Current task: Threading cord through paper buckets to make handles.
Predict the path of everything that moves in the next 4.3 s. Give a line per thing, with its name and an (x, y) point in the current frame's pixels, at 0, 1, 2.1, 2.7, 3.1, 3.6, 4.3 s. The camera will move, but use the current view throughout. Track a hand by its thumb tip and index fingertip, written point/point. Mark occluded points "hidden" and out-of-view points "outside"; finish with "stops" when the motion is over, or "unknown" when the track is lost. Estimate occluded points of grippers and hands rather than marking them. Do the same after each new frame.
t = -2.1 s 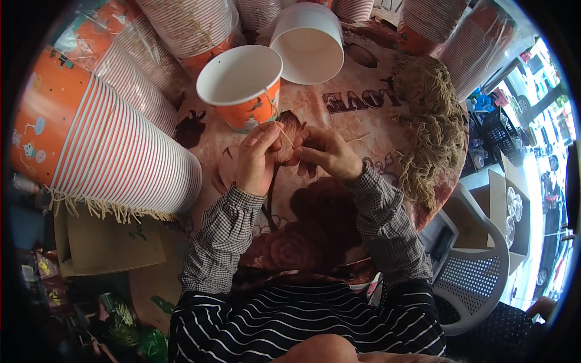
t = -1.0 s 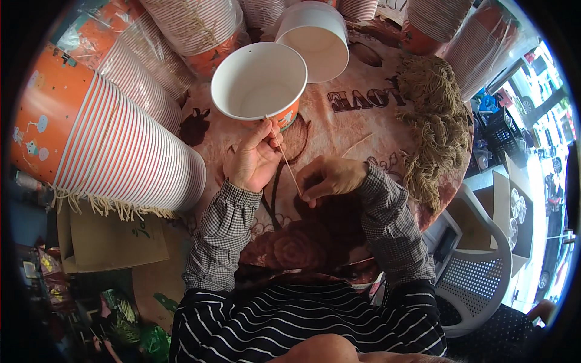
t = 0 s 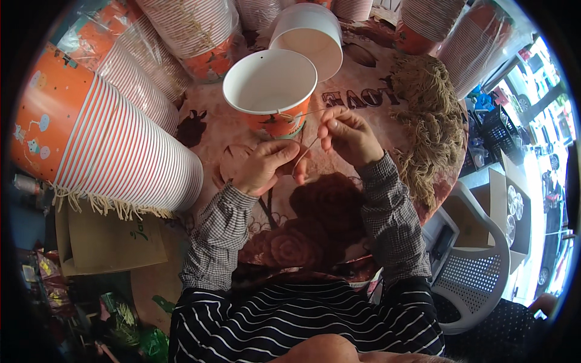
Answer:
piece of tan cord: (313, 142) (295, 141) (290, 133) (295, 137) (294, 133) (296, 138) (296, 138)
left hand: (289, 138)/(306, 148) (298, 145)/(303, 153) (280, 133)/(295, 132) (293, 140)/(298, 138) (297, 143)/(301, 134) (289, 132)/(293, 152) (295, 142)/(292, 143)
right hand: (333, 120)/(324, 118) (309, 151)/(302, 140) (311, 155)/(305, 150) (309, 143)/(307, 142) stops

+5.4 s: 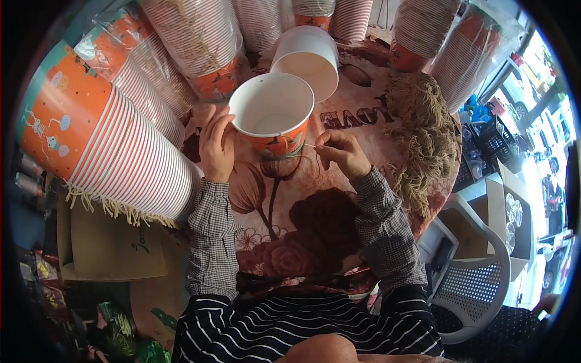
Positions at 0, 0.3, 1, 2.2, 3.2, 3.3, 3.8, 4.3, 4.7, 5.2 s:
orange paper bucket: (272, 114) (266, 112) (277, 115) (268, 110) (269, 110) (273, 110) (267, 109) (288, 119) (284, 115) (283, 116)
piece of tan cord: (292, 154) (309, 137) (317, 131) (300, 139) (296, 142) (297, 144) (295, 141) (327, 131) (288, 128) (292, 111)
left hand: (232, 130)/(234, 113) (264, 149)/(245, 120) (268, 141)/(258, 117) (287, 141)/(288, 129) (289, 143)/(291, 133) (293, 145)/(295, 135) (285, 142)/(285, 134) (292, 152)/(291, 137) (286, 152)/(282, 131) (285, 146)/(280, 130)
right hand: (319, 149)/(318, 148) (326, 148)/(324, 148) (330, 139)/(329, 140) (305, 146)/(304, 147) (303, 146)/(303, 148) (302, 146)/(303, 148) (307, 148)/(308, 144) (339, 161)/(329, 124) (286, 194)/(280, 163) (304, 165)/(305, 156)

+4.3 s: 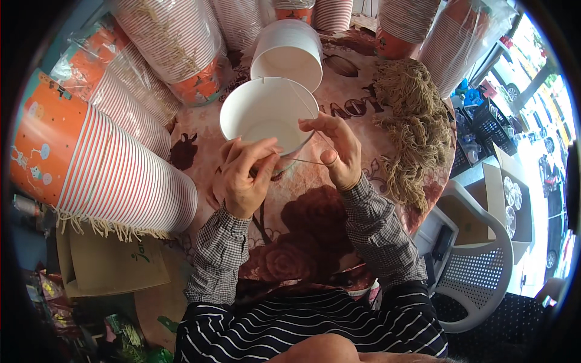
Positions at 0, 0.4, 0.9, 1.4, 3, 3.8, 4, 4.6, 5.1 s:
orange paper bucket: (269, 120) (264, 116) (264, 117) (263, 115) (244, 113) (242, 125) (228, 122) (246, 123) (256, 120)
piece of tan cord: (310, 129) (269, 129) (273, 111) (277, 110) (279, 105) (259, 122) (242, 135) (240, 141) (261, 123)
left hand: (276, 154)/(273, 138) (270, 154)/(264, 133) (269, 148)/(262, 132) (278, 143)/(273, 134) (269, 127)/(266, 125) (270, 168)/(273, 163) (260, 146)/(260, 143) (285, 151)/(288, 148) (277, 156)/(279, 159)
right hand: (324, 162)/(313, 122) (274, 198)/(263, 167) (290, 166)/(290, 157) (287, 156)/(290, 149) (305, 141)/(304, 136) (280, 156)/(276, 146) (286, 153)/(285, 148) (289, 150)/(286, 143) (291, 149)/(284, 140)

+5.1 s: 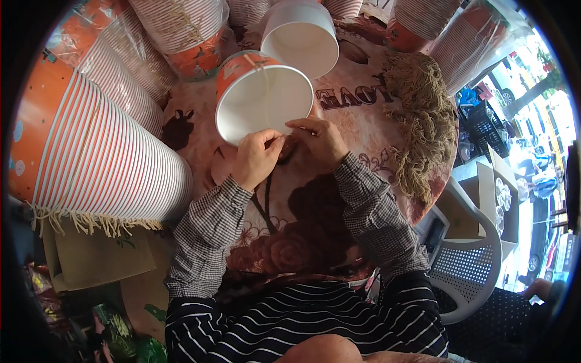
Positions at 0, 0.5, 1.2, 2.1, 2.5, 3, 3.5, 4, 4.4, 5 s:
orange paper bucket: (262, 97) (237, 109) (228, 117) (228, 117) (250, 108) (257, 103) (241, 111) (253, 108) (286, 90) (290, 90)
piece of tan cord: (267, 102) (234, 123) (220, 141) (223, 144) (263, 122) (262, 114) (245, 126) (254, 116) (317, 101) (320, 99)
left hand: (284, 138)/(284, 142) (279, 130)/(282, 129) (282, 133)/(280, 129) (285, 150)/(284, 151) (297, 146)/(302, 138) (291, 131)/(299, 134) (299, 148)/(301, 140) (303, 155)/(305, 148) (295, 134)/(293, 133) (290, 136)/(292, 136)
right hand: (298, 131)/(291, 121) (287, 141)/(288, 129) (296, 136)/(297, 130) (303, 133)/(303, 128) (313, 140)/(314, 137) (307, 150)/(306, 146) (306, 143)/(306, 137) (293, 139)/(290, 127) (313, 121)/(314, 124) (300, 135)/(292, 129)

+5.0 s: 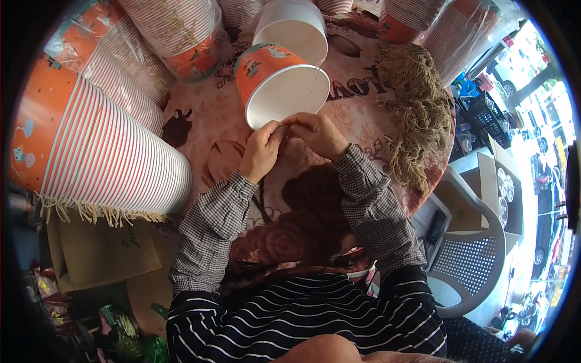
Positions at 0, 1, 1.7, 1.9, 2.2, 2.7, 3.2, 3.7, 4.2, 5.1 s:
piece of tan cord: (311, 93) (315, 94) (321, 97) (317, 97) (318, 97) (322, 97) (324, 96) (323, 96) (316, 97) (307, 94)
left hand: (284, 129)/(286, 129) (278, 126)/(274, 125) (276, 130)/(274, 125) (274, 127)/(272, 124) (273, 124)/(271, 121) (282, 128)/(283, 125) (285, 127)/(285, 124) (280, 124)/(280, 124) (280, 129)/(279, 127) (280, 130)/(284, 130)
right hand: (293, 128)/(285, 123) (293, 134)/(292, 130) (294, 134)/(291, 126) (288, 142)/(284, 139) (286, 144)/(285, 141) (289, 128)/(289, 126) (295, 118)/(290, 116) (288, 129)/(288, 129) (292, 126)/(293, 124) (293, 129)/(293, 125)

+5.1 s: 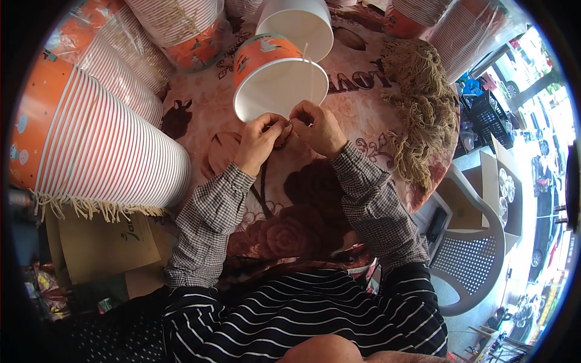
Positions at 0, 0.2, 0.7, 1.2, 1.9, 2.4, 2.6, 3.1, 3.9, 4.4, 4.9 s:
orange paper bucket: (279, 79) (278, 80) (281, 78) (292, 78) (290, 81) (290, 81) (292, 81) (294, 81) (296, 81) (296, 82) (302, 81)
piece of tan cord: (311, 85) (305, 86) (308, 84) (326, 90) (325, 95) (327, 96) (330, 95) (332, 96) (333, 97) (321, 98) (328, 102)
left hand: (283, 122)/(288, 122) (285, 124)/(292, 126) (279, 117)/(288, 114) (280, 122)/(289, 115) (281, 124)/(280, 119) (291, 128)/(291, 130) (291, 128)/(289, 129) (291, 130)/(289, 130) (291, 131)/(290, 130) (289, 135)/(288, 131) (292, 122)/(288, 107)
right hand: (297, 121)/(296, 117) (295, 121)/(293, 118) (296, 122)/(294, 117) (294, 122)/(294, 120) (299, 125)/(299, 120) (301, 126)/(300, 120) (302, 126)/(301, 121) (303, 127)/(303, 123) (307, 121)/(309, 120) (300, 125)/(304, 116) (306, 109)/(308, 102)

